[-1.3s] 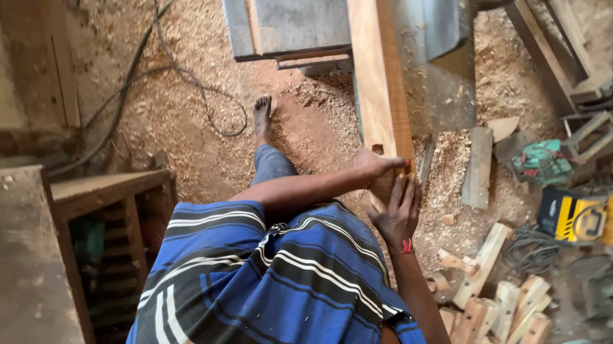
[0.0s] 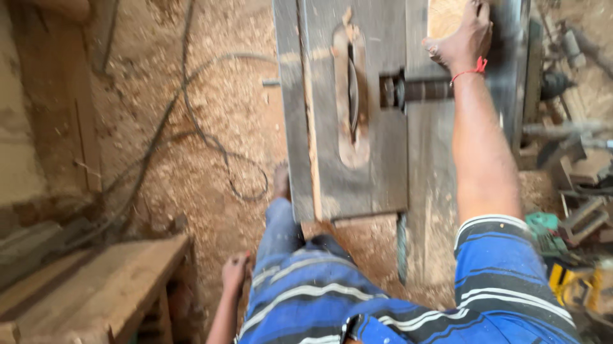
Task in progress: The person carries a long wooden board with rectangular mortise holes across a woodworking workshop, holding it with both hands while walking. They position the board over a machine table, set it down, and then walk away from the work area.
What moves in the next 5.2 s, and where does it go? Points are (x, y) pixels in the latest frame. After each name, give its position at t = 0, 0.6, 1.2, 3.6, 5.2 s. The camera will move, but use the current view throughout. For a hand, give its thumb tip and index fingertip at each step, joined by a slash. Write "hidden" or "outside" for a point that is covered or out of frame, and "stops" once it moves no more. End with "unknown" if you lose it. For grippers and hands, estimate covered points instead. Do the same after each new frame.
long wooden board with mortise holes: (447, 16) (435, 0) (393, 205) outside hidden
left hand: (247, 250)/(248, 255) (250, 247)/(251, 252) (360, 254)/(361, 251) outside unknown
right hand: (427, 41)/outside (417, 27)/outside (404, 307)/(433, 276) outside unknown

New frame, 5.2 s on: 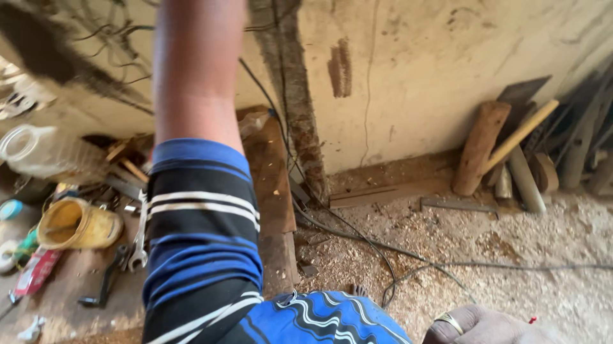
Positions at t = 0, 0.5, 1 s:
right hand: outside outside/(434, 332) outside

